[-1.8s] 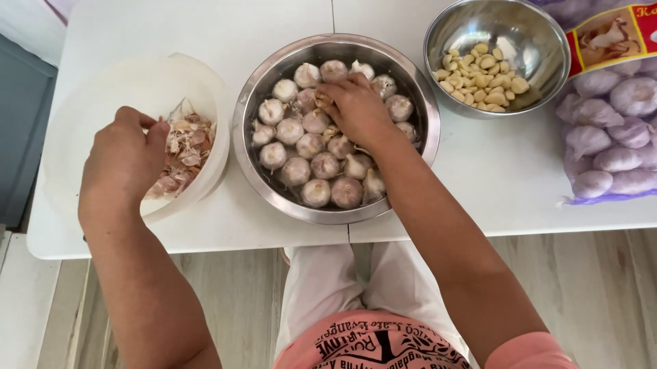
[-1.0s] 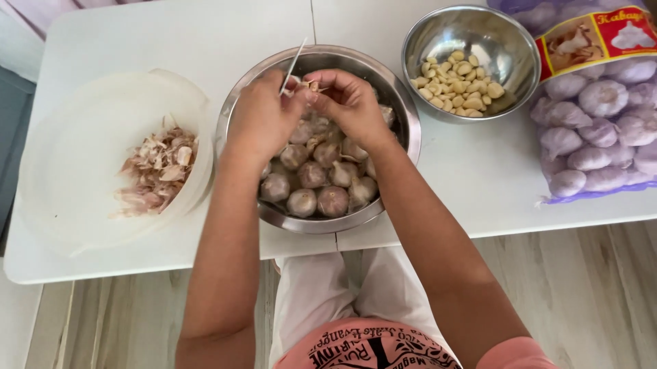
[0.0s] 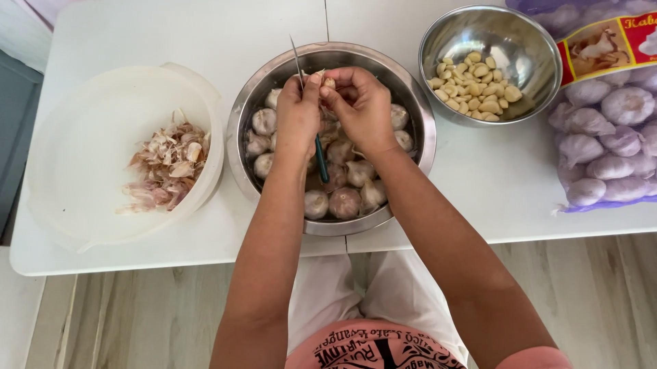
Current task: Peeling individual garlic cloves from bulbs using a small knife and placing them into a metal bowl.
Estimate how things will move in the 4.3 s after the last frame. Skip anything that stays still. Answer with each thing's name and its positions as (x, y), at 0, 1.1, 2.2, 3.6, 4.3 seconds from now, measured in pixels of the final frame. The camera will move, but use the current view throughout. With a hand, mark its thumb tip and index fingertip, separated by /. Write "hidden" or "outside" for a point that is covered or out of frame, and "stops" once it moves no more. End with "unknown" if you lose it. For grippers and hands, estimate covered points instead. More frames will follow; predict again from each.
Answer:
small knife with teal handle: (307, 106) (309, 104) (330, 88) (302, 98) (333, 100)
garlic clove: (328, 83) (344, 71) (342, 74) (343, 75) (346, 70)
left hand: (311, 72)/(320, 83) (303, 69)/(318, 63) (336, 81)/(337, 71) (300, 71)/(299, 59) (340, 86)/(344, 62)
right hand: (322, 86)/(328, 72) (347, 71)/(349, 61) (341, 77)/(343, 65) (349, 82)/(347, 61) (349, 80)/(355, 58)

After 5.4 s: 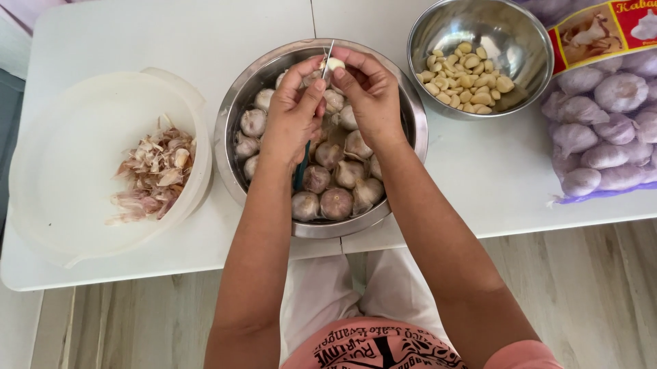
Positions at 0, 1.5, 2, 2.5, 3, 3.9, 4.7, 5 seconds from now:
small knife with teal handle: (317, 108) (304, 101) (290, 95) (323, 98) (319, 109) (316, 111) (303, 103) (284, 102)
garlic clove: (334, 66) (346, 62) (342, 65) (334, 60) (336, 63) (343, 58) (348, 56) (463, 52)
left hand: (322, 80)/(325, 59) (304, 73)/(302, 48) (286, 66)/(277, 39) (331, 85)/(330, 52) (323, 81)/(324, 55) (320, 81)/(319, 52) (303, 74)/(295, 41) (275, 68)/(260, 39)
right hand: (335, 71)/(334, 50) (352, 63)/(349, 49) (348, 63)/(341, 50) (341, 69)/(341, 51) (339, 69)/(340, 50) (349, 67)/(344, 48) (355, 61)/(340, 47) (460, 57)/(453, 30)

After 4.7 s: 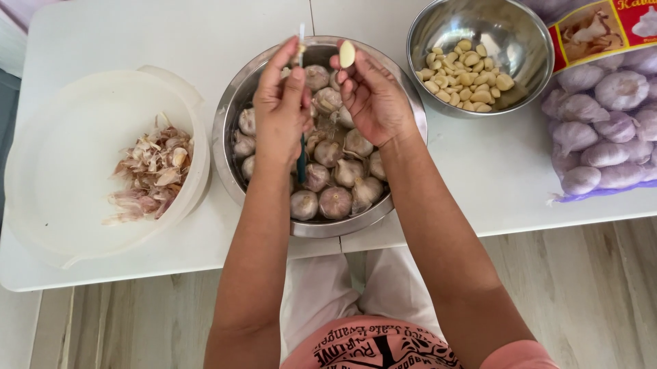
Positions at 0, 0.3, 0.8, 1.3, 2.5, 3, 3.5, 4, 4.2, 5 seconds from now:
small knife with teal handle: (302, 100) (283, 100) (167, 91) (142, 134) (330, 86) (318, 85) (310, 108) (316, 106) (313, 107) (284, 101)
garlic clove: (347, 53) (463, 49) hidden hidden hidden hidden hidden hidden hidden hidden
double garlic clove: hidden hidden hidden (304, 96) (339, 61) (328, 71) (326, 70) (335, 75) (329, 77) (324, 78)
left hand: (302, 71)/(293, 38) (273, 65)/(258, 36) (163, 84)/(152, 40) (134, 136)/(141, 118) (333, 84)/(335, 57) (324, 80)/(325, 70) (313, 74)/(317, 72) (323, 81)/(325, 77) (319, 81)/(321, 77) (276, 64)/(277, 60)
right hand: (355, 58)/(339, 44) (460, 54)/(453, 26) (321, 118)/(299, 96) (310, 101)/(294, 88) (341, 62)/(333, 49) (327, 70)/(320, 56) (334, 68)/(323, 53) (328, 74)/(326, 58) (326, 78)/(324, 57) (329, 81)/(319, 57)

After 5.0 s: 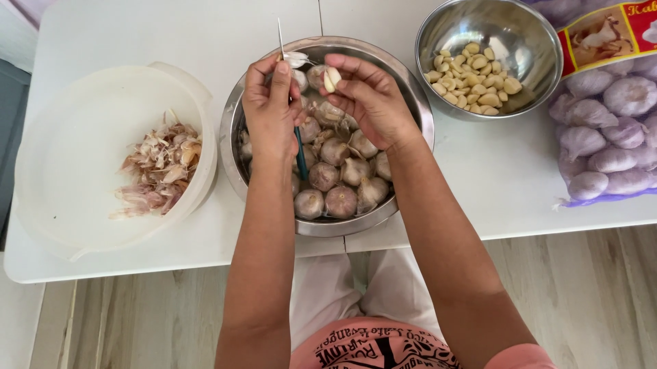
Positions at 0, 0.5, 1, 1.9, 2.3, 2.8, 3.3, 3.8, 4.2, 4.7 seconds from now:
small knife with teal handle: (292, 100) (326, 110) (326, 115) (321, 115) (325, 115) (321, 117) (326, 115) (321, 119) stops
double garlic clove: (332, 79) (342, 66) (343, 65) (337, 69) (342, 66) (339, 70) (339, 67) stops
left hand: (285, 64)/(286, 60) (333, 84)/(334, 64) (336, 86)/(338, 65) (328, 81)/(333, 72) (336, 86)/(338, 63) (329, 84)/(334, 64) (336, 86)/(336, 59) (329, 86)/(334, 60) stops
right hand: (337, 82)/(328, 58) (346, 74)/(345, 49) (347, 72)/(347, 49) (344, 73)/(341, 51) (347, 72)/(345, 47) (347, 72)/(340, 48) (345, 71)/(340, 50) (344, 73)/(343, 50) (338, 74)/(344, 58) (346, 68)/(342, 52)

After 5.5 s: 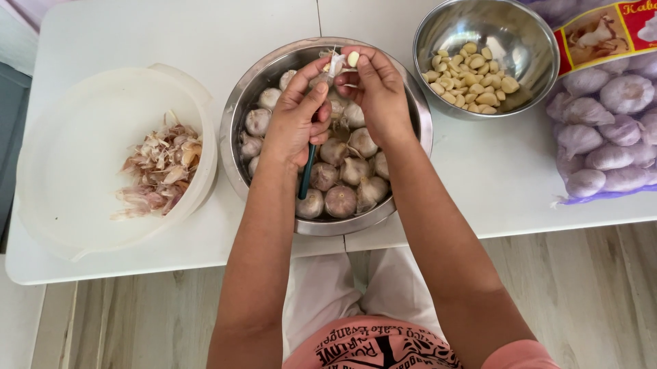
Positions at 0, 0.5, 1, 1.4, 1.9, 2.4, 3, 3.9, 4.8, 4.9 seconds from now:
small knife with teal handle: (319, 119) (318, 118) (323, 118) (326, 113) (320, 117) (319, 119) (323, 118) (326, 121) (302, 114) (293, 110)
left hand: (326, 84)/(329, 58) (325, 84)/(329, 57) (335, 86)/(335, 53) (335, 87)/(338, 56) (326, 85)/(331, 58) (325, 86)/(326, 55) (328, 86)/(332, 59) (335, 90)/(342, 64) (295, 79)/(287, 52) (284, 75)/(272, 45)
right hand: (360, 59)/(344, 54) (350, 65)/(341, 51) (347, 68)/(344, 45) (342, 70)/(347, 51) (348, 69)/(344, 46) (345, 70)/(343, 52) (348, 66)/(343, 54) (350, 61)/(342, 59) (460, 42)/(488, 17) (401, 48)/(411, 21)

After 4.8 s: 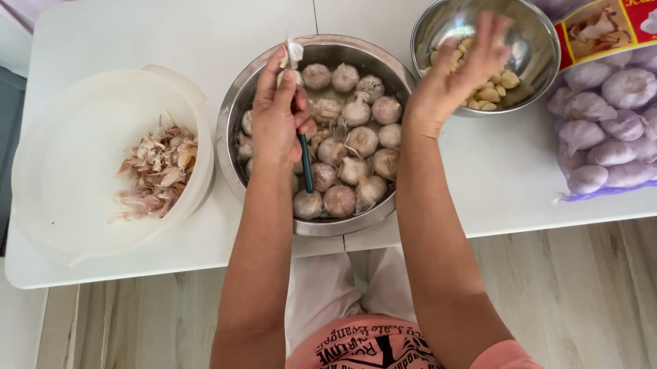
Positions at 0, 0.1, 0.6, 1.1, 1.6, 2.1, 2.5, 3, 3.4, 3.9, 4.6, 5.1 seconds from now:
small knife with teal handle: (298, 113) (289, 109) (139, 113) (219, 88) (301, 95) (293, 106) (290, 117) (296, 108) (292, 107) (284, 104) (314, 89) (333, 80)
cluster of garlic cloves: hidden hidden (313, 138) (307, 96) (329, 73) (330, 68) (338, 65) (322, 81) (320, 77) (315, 82) (347, 60) (351, 55)
left hand: (290, 77)/(282, 49) (279, 73)/(266, 42) (129, 119)/(142, 144) (240, 88)/(234, 79) (320, 55)/(312, 70) (280, 53)/(287, 68) (312, 84)/(309, 89) (317, 70)/(318, 72) (314, 65)/(305, 74) (311, 63)/(303, 82) (321, 78)/(333, 73) (335, 81)/(338, 49)
right hand: (457, 37)/(486, 11) (397, 44)/(407, 16) (319, 146)/(309, 129) (314, 94)/(304, 79) (332, 74)/(330, 58) (332, 69)/(332, 57) (339, 66)/(340, 53) (313, 84)/(317, 69) (311, 77)/(312, 64) (313, 88)/(310, 69) (350, 62)/(356, 55) (352, 58)/(355, 49)

